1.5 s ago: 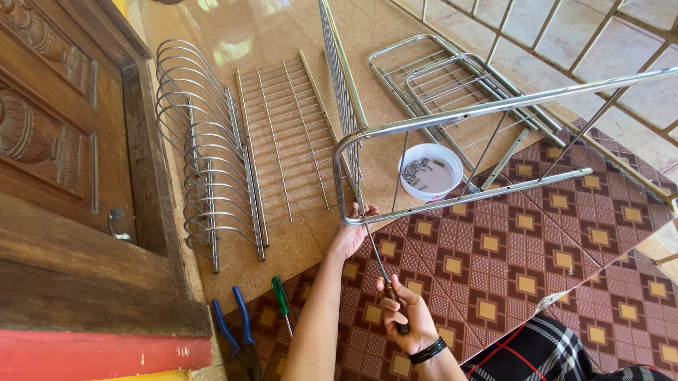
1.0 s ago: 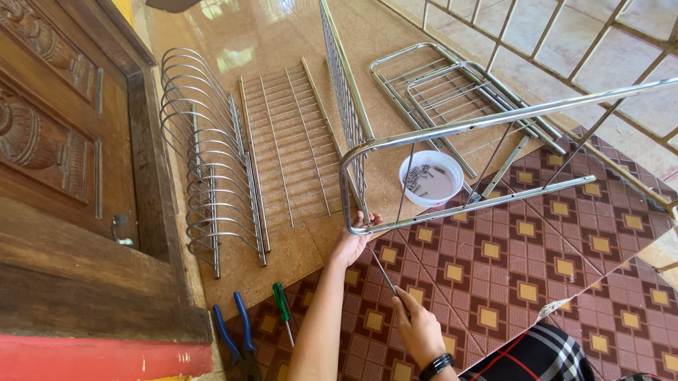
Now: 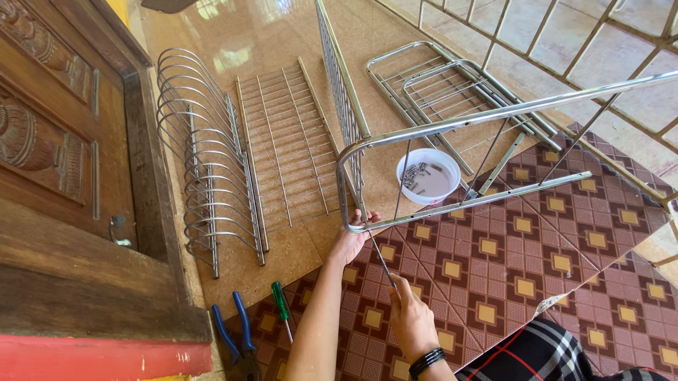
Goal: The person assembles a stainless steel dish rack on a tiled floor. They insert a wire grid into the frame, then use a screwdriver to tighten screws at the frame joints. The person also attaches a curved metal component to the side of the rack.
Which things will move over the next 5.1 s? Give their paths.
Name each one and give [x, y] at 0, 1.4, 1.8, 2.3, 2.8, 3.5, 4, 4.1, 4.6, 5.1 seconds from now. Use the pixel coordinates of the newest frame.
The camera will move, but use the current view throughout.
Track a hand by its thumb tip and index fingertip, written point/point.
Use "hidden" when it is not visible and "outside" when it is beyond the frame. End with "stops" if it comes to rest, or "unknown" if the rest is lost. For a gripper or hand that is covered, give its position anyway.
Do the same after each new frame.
right hand: [392, 290]/[395, 278] [393, 288]/[401, 291] [380, 284]/[389, 283] [391, 289]/[393, 284] [390, 291]/[396, 281] [389, 286]/[395, 278] [395, 290]/[404, 294] [395, 290]/[404, 291] [379, 289]/[382, 296] [403, 281]/[386, 288]

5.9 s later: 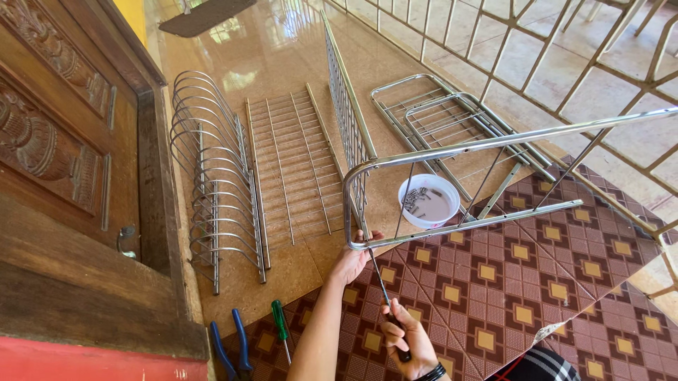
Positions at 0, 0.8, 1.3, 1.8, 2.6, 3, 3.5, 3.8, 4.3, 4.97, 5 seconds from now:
right hand: [397, 299]/[390, 304] [400, 298]/[390, 290] [394, 306]/[397, 288] [390, 306]/[392, 290] stops

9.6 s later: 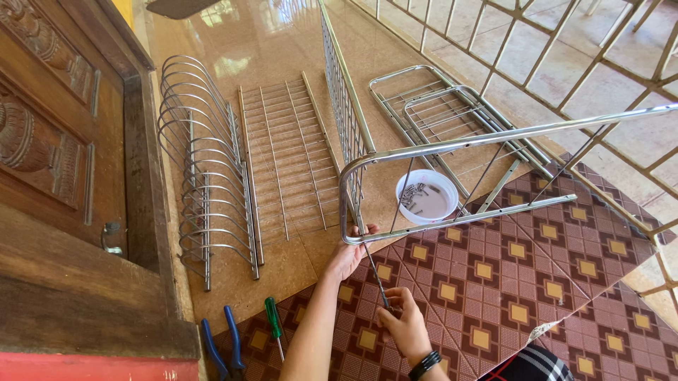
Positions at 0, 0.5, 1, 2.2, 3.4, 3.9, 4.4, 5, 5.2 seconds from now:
right hand: [381, 308]/[386, 295] [394, 296]/[398, 293] [391, 305]/[396, 299] [388, 307]/[393, 286] [402, 292]/[387, 287] [388, 307]/[391, 289] stops

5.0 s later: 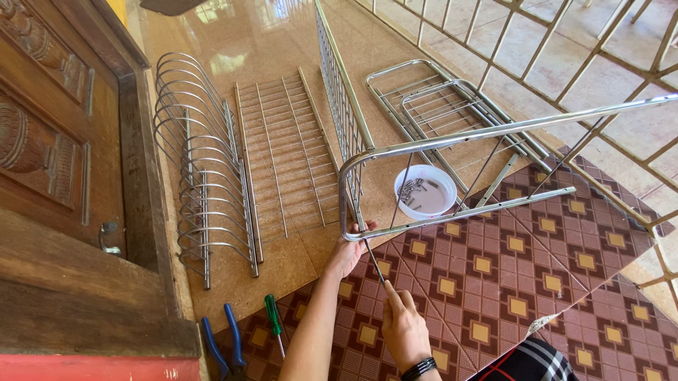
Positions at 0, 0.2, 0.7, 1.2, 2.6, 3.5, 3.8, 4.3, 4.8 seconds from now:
right hand: [387, 301]/[390, 283] [388, 299]/[385, 285] [386, 304]/[395, 299] [390, 295]/[381, 297] [389, 303]/[396, 279] [386, 304]/[393, 277] [387, 306]/[395, 278] [393, 313]/[394, 276] [387, 298]/[378, 291]

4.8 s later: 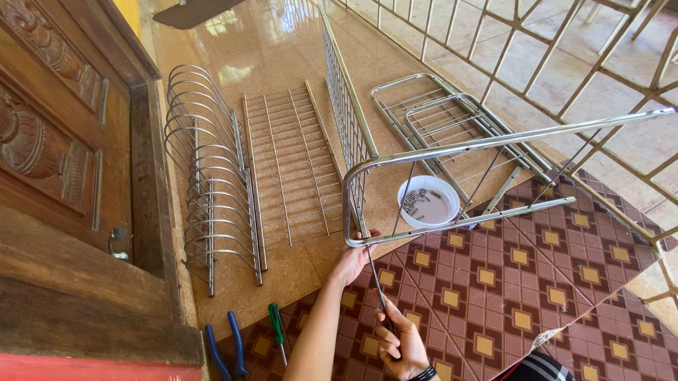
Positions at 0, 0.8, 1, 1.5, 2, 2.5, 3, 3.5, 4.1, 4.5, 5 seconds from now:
dark-handled screwdriver: [382, 301] [388, 299] [387, 301] [386, 298] [385, 292] [375, 298] [377, 295] [381, 295] [382, 284] [380, 287] [382, 291]
right hand: [388, 307]/[379, 300] [402, 295]/[388, 295] [386, 306]/[385, 304] [399, 299]/[382, 298] [382, 308]/[392, 301] [377, 305]/[371, 298] [382, 297]/[377, 298] [379, 309]/[385, 290] [385, 305]/[390, 283] [381, 300]/[385, 280] [382, 302]/[384, 293]

